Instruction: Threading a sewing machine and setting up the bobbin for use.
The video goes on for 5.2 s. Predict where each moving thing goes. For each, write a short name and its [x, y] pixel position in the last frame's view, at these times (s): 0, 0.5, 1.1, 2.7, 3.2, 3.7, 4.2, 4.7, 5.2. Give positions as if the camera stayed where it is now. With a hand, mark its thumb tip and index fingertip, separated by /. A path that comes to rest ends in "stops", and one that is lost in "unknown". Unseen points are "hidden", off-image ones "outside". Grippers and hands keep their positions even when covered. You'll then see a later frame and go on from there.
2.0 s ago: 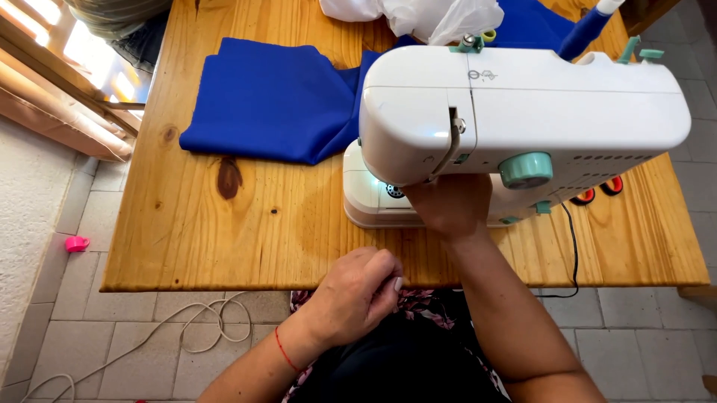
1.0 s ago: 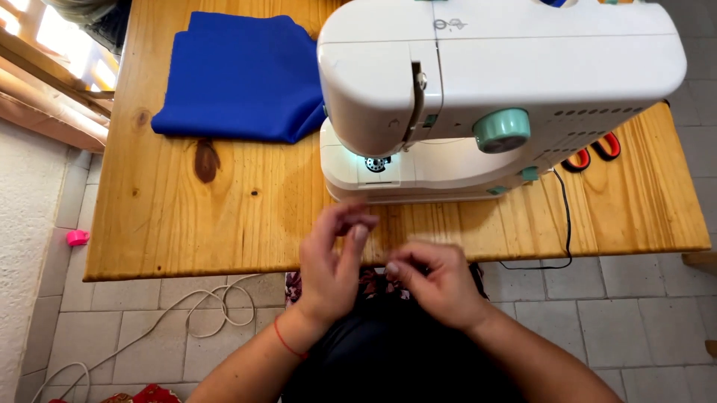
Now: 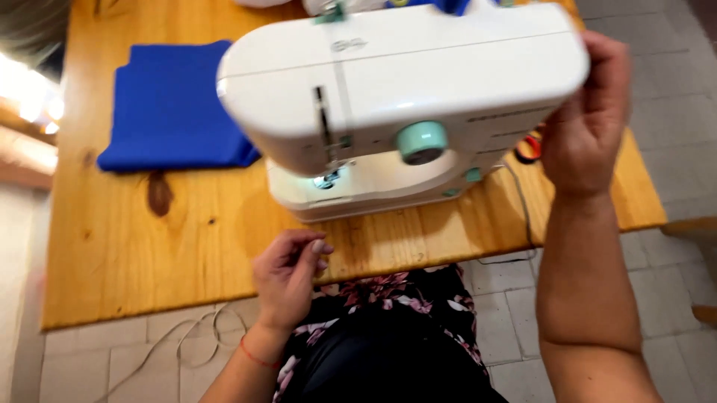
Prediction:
red and black handled scissors: [529, 147] [529, 147] [529, 147] hidden [444, 276] [431, 275] [564, 166] [534, 157] [509, 166]
thin dark sewing thread: [329, 227] [330, 227] [331, 225] [334, 231] [338, 237] [340, 236] [338, 227] [335, 218] [333, 208]
left hand: [318, 240]/[322, 239] [320, 242]/[324, 239] [323, 242]/[328, 239] [343, 281]/[347, 282] [349, 284]/[351, 283] [354, 289]/[354, 289] [341, 319]/[341, 300] [339, 305]/[331, 298] [339, 302]/[330, 296]
right hand: [569, 76]/[574, 45] [610, 62]/[570, 49] [353, 157]/[367, 133] unknown

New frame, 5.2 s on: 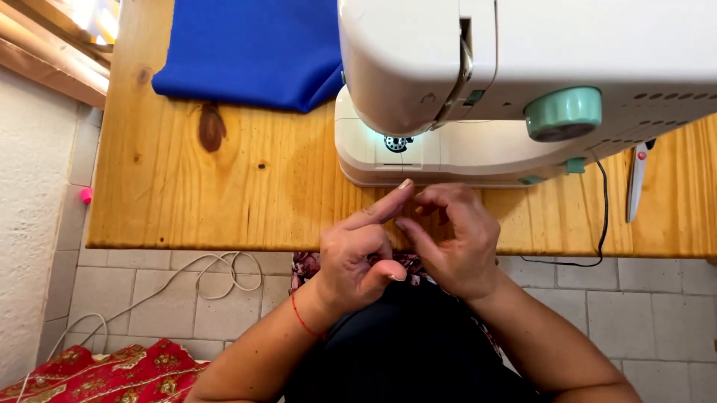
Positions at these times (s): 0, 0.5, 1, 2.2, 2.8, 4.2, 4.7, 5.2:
thin dark sewing thread: [403, 174] [413, 193] [410, 185] [406, 178] [399, 169] [401, 143] [405, 140] hidden
left hand: [406, 277]/[384, 266] [411, 226]/[414, 180] [405, 188]/[408, 186] [404, 182]/[402, 177] [395, 170]/[396, 168] [397, 158]/[398, 140] [403, 149]/[396, 144] [401, 149]/[400, 136]
right hand: [400, 216]/[419, 197] [420, 198]/[420, 204] [417, 181]/[416, 191] [412, 171]/[411, 177] [410, 197]/[407, 175] [424, 172]/[405, 142] [423, 164]/[404, 134] [421, 164]/[408, 138]

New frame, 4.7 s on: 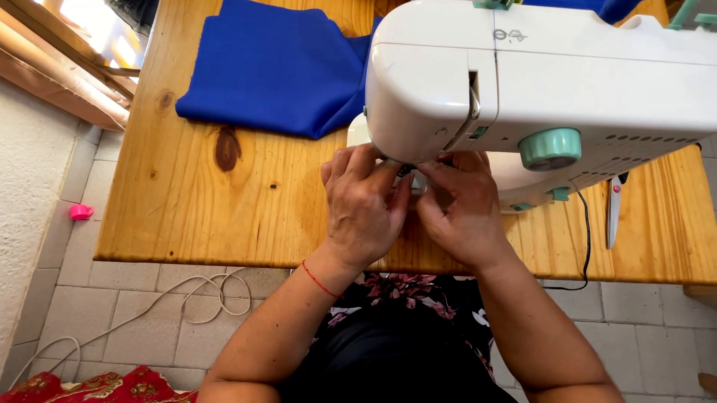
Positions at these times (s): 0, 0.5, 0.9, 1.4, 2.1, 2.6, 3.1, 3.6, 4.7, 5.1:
thin dark sewing thread: [410, 168] hidden hidden hidden hidden hidden hidden hidden [420, 186] hidden

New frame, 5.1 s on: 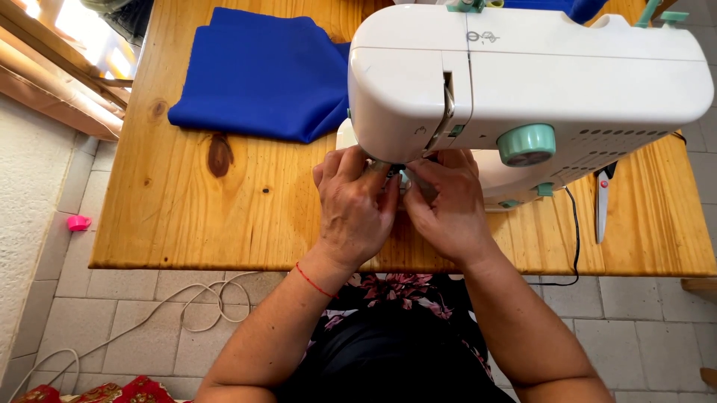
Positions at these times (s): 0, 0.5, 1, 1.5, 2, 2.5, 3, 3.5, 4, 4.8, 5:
right hand: [410, 185]/[399, 166] [408, 185]/[399, 167] [410, 185]/[399, 166] [412, 183]/[397, 162] [412, 182]/[400, 167] [419, 184]/[408, 175] [421, 178]/[411, 175] [419, 181]/[411, 180] stops

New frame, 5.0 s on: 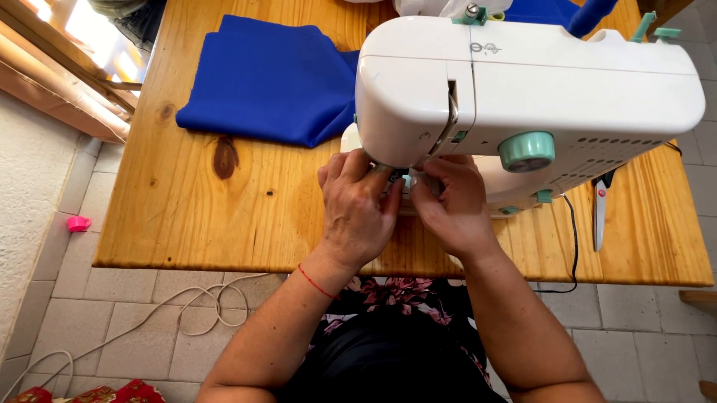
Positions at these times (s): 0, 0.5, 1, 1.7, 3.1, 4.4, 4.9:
left hand: [400, 181]/[391, 182] [399, 180]/[392, 182] [400, 180]/[393, 179] [400, 180]/[394, 177] [400, 180]/[394, 177] [397, 194]/[397, 195] [396, 166]/[388, 171]
right hand: [421, 184]/[417, 189] [421, 184]/[417, 190] [420, 182]/[417, 188] [421, 185]/[414, 186] [422, 183]/[416, 190] [434, 189]/[418, 170] [438, 191]/[432, 181]

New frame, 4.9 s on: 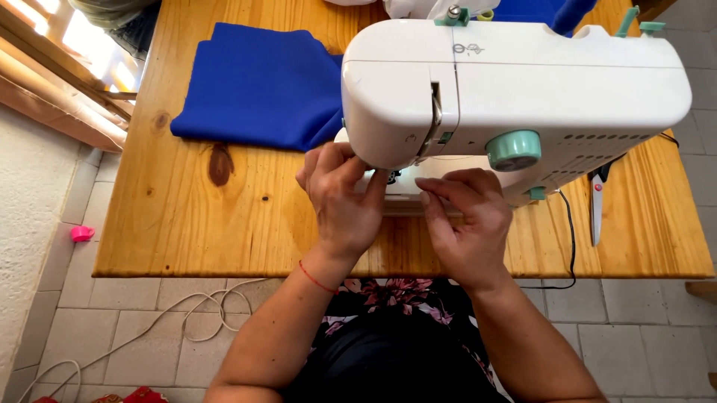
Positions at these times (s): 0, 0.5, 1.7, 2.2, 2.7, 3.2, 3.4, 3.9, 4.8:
thin dark sewing thread: [401, 177] [400, 229] [403, 241] [402, 233] [405, 219] [402, 220] [409, 214] [400, 206] [399, 179]
left hand: [388, 166]/[380, 170] [425, 259]/[424, 263] [398, 246]/[398, 247] [402, 236]/[401, 233] [404, 222]/[400, 217] [401, 220]/[398, 215] [395, 213]/[393, 209] [394, 202]/[393, 197] [391, 201]/[398, 182]
right hand: [430, 189]/[423, 179] [408, 223]/[403, 208] [413, 263]/[413, 235] [409, 230]/[409, 232] [406, 226]/[413, 211] [408, 213]/[409, 218] [423, 213]/[424, 214] [410, 238]/[408, 209] [407, 231]/[407, 187]

